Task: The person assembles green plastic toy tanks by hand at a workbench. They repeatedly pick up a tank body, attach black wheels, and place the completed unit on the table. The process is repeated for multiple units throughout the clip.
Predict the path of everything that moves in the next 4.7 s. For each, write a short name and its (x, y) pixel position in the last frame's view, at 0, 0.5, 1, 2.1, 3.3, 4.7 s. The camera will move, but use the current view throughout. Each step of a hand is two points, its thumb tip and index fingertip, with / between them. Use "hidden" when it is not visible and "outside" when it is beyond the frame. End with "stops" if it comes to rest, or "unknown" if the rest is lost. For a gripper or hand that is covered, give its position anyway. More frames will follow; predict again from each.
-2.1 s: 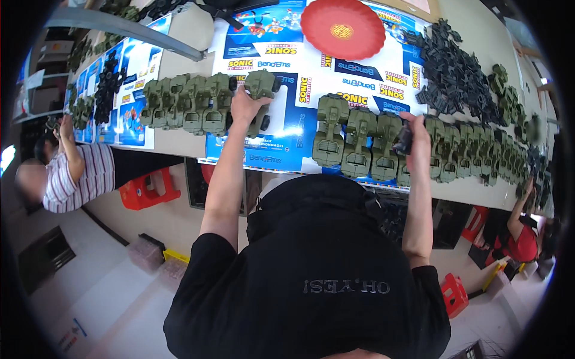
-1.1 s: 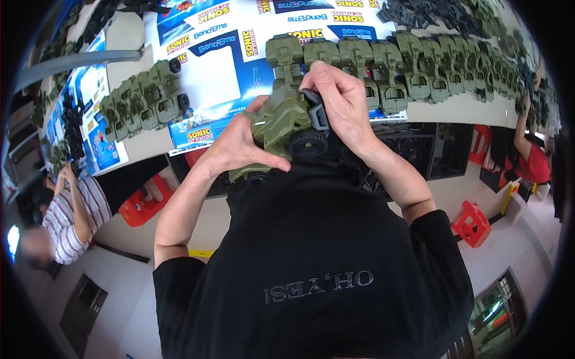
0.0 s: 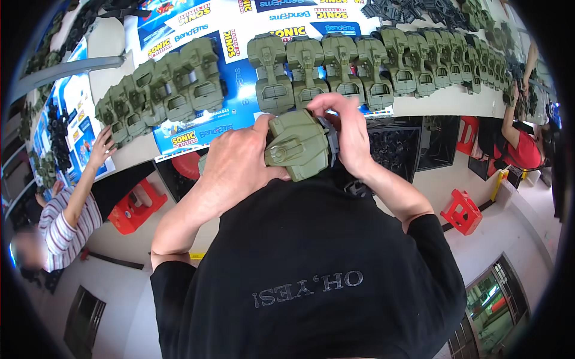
green toy vehicle: (283, 148) (281, 139) (277, 133) (285, 141) (275, 158) (336, 50)
black plastic bumper: (331, 139) (324, 109) (318, 106) (339, 123) (323, 155) hidden
left hand: (283, 170)/(267, 122) (285, 169)/(259, 126) (287, 163)/(258, 126) (295, 170)/(279, 130) (280, 194)/(265, 134) (324, 64)/(313, 44)
right hand: (347, 99)/(312, 108) (345, 99)/(310, 90) (335, 102)/(309, 92) (332, 76)/(321, 106) (312, 110)/(285, 125) (311, 112)/(343, 57)

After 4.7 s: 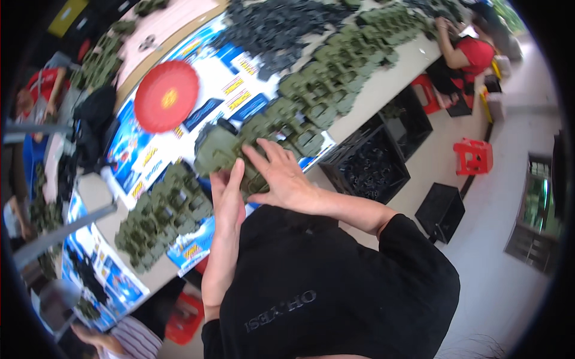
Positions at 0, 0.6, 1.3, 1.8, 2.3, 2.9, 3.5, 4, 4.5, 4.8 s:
green toy vehicle: (229, 157) (312, 157) (430, 17) outside outside outside stops
left hand: (239, 162)/(228, 148) (272, 162)/(250, 144) (250, 163)/(236, 158) (238, 195)/(223, 196) (230, 195)/(218, 196) (236, 192)/(224, 192) (248, 188)/(231, 192) (248, 180)/(239, 186) (239, 192)/(228, 191) (242, 194)/(227, 193)
right hand: (255, 197)/(250, 146) (292, 184)/(308, 148) (385, 57)/(391, 44) outside outside outside (338, 7)/outside outside (344, 12)/outside (350, 8)/outside

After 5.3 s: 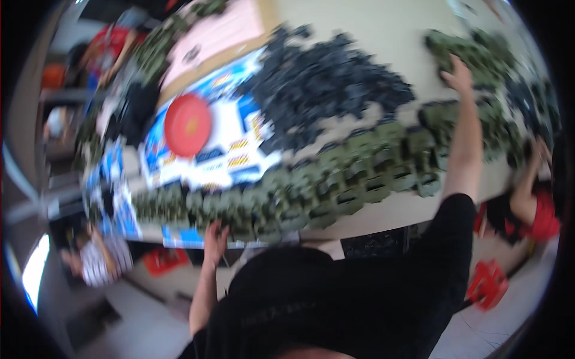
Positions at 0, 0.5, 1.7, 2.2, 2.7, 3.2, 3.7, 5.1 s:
green toy vehicle: (447, 56) (420, 72) hidden hidden hidden hidden hidden hidden
green toy vehicle: hidden (245, 213) (255, 213) (436, 59) stops
green toy vehicle: hidden (220, 218) (220, 218) (220, 218) (220, 218) (224, 216) (257, 175) (413, 57)
green toy vehicle: hidden (200, 213) (200, 213) (200, 209) (199, 210) (206, 215) (200, 207) (276, 174)
left hand: (228, 230)/(221, 221) (225, 230)/(208, 223) (216, 213)/(208, 217) (206, 212)/(201, 214) (208, 213)/(202, 213) (216, 215)/(213, 211) (204, 203)/(208, 196) (274, 172)/(273, 164)
right hand: (444, 72)/(451, 53) (361, 136)/(364, 117) (240, 221)/(251, 222) (434, 65)/(444, 69) (426, 56)/(437, 54) (219, 222)/(234, 216) (263, 187)/(273, 179) (407, 61)/(411, 65)

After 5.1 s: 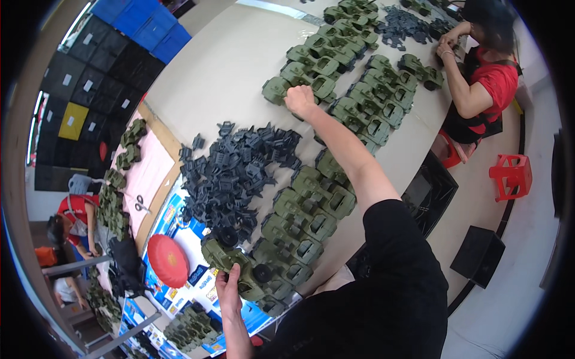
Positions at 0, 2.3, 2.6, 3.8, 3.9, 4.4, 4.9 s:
green toy vehicle: (233, 267) (264, 138) stops
green toy vehicle: hidden (198, 320) (208, 312) (211, 346) (213, 347) (218, 352) (227, 356)
black plastic bumper: hidden hidden hidden (206, 325) (206, 327) (215, 344) (238, 338)
left hand: (234, 265)/(233, 259) (209, 313)/(195, 316) (227, 309)/(208, 308) (232, 346)/(213, 327) (233, 348)/(215, 328) (236, 358)/(225, 337) (244, 358)/(232, 340)
right hand: (286, 100)/(291, 99) (248, 287)/(249, 279) (238, 286)/(241, 280) (209, 327)/(196, 311) (209, 329)/(196, 315) (225, 349)/(216, 343) (214, 322)/(230, 331)

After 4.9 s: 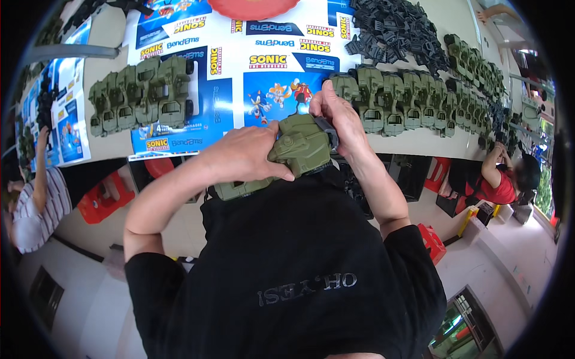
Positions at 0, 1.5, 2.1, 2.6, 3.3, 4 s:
green toy vehicle: (287, 153) (285, 162) (284, 171) (286, 196) (304, 95) (460, 99)
black plastic bumper: (328, 133) (326, 140) (327, 151) (326, 193) hidden hidden
left hand: (289, 176)/(270, 134) (293, 181)/(262, 145) (290, 193)/(261, 155) (267, 202)/(271, 164) (308, 97)/(299, 88) (395, 80)/(377, 54)
right hand: (327, 83)/(315, 115) (328, 103)/(315, 127) (324, 100)/(289, 131) (319, 144)/(293, 162) (335, 114)/(354, 84) (428, 117)/(450, 113)

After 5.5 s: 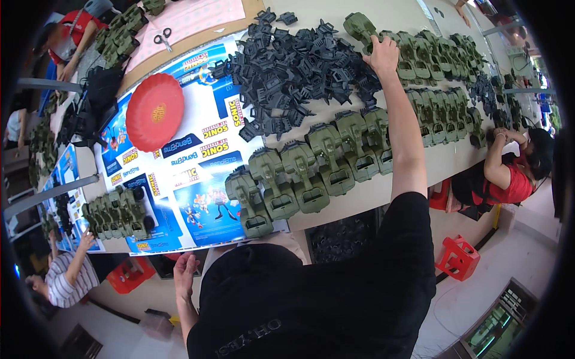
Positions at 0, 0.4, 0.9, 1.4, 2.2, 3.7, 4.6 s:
green toy vehicle: (367, 36) (356, 45) (374, 41) (377, 40) (296, 74) stops
black plastic bumper: hidden hidden hidden hidden (258, 123) (165, 253) (164, 271)
green toy vehicle: hidden hidden hidden hidden (174, 202) (172, 252) (175, 257)
left hand: (192, 256)/(192, 251) (195, 236)/(195, 231) (197, 240)/(195, 234) (179, 235)/(175, 231) (184, 208)/(163, 195) (175, 264)/(165, 228) (182, 278)/(172, 235)
right hand: (367, 56)/(374, 36) (360, 65)/(366, 44) (371, 53)/(383, 41) (380, 51)/(395, 38) (253, 131)/(267, 121) (170, 261)/(160, 240) (169, 294)/(159, 241)

